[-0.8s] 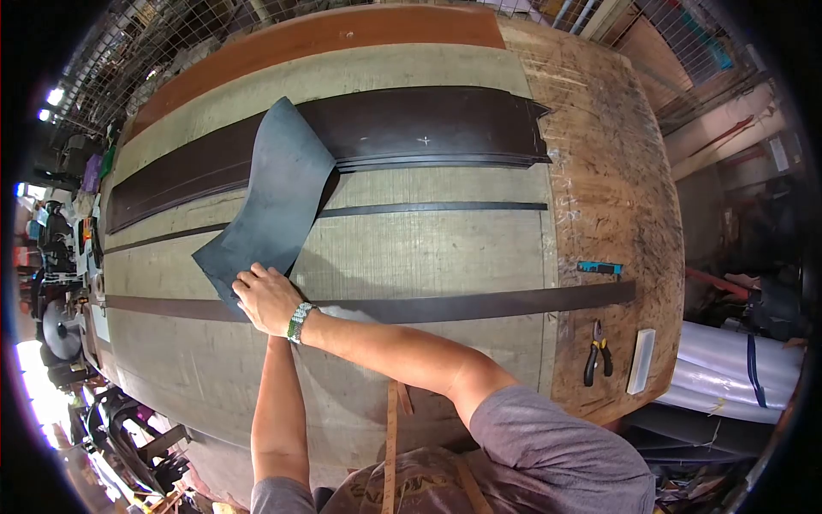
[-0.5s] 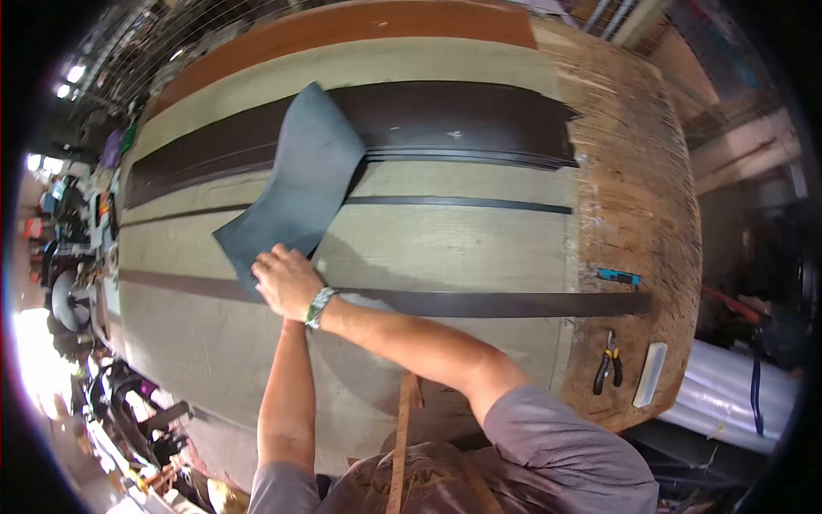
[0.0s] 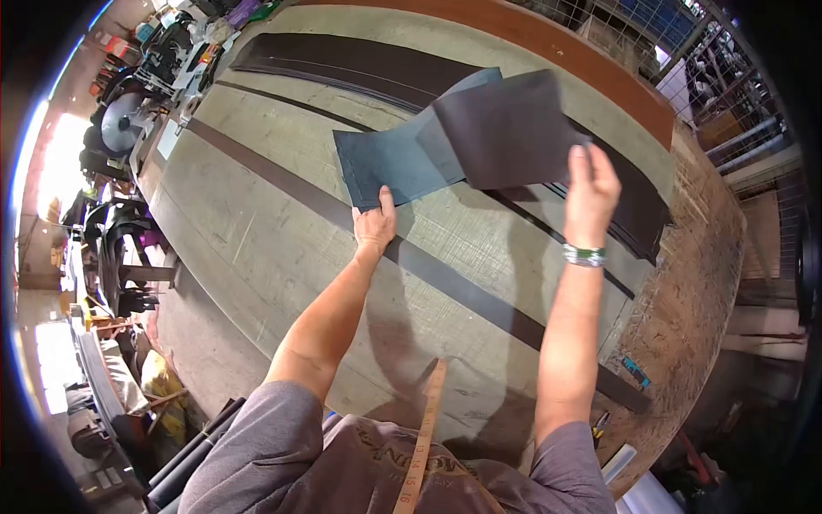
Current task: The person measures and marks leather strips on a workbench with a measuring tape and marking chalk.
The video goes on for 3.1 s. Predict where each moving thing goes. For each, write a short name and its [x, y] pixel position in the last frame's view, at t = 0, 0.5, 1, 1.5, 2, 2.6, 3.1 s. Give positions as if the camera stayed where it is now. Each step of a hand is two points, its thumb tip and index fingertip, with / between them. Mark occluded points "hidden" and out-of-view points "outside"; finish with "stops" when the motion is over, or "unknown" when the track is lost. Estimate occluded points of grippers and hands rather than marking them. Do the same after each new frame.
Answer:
bunch of wide leather strips with blue-grey backs: [398, 157] [438, 146] [436, 145] [432, 148] [392, 128] [397, 99] [422, 117]
wide dark brown leather strip: [503, 128] [573, 148] [570, 158] [543, 146] stops
wide dark brown leather strip: hidden hidden hidden hidden [362, 135] [553, 49] [584, 145]
left hand: [385, 186]/[375, 180] [384, 186]/[369, 176] [393, 188]/[377, 186] [394, 195]/[384, 185] [389, 182]/[393, 173] [364, 134]/[366, 134] [363, 145]/[365, 145]
right hand: [576, 149]/[576, 142] [688, 184]/[688, 180] [660, 216]/[672, 216] [524, 189]/[534, 172] [360, 182]/[385, 149] [601, 60]/[610, 90] [673, 173]/[672, 185]

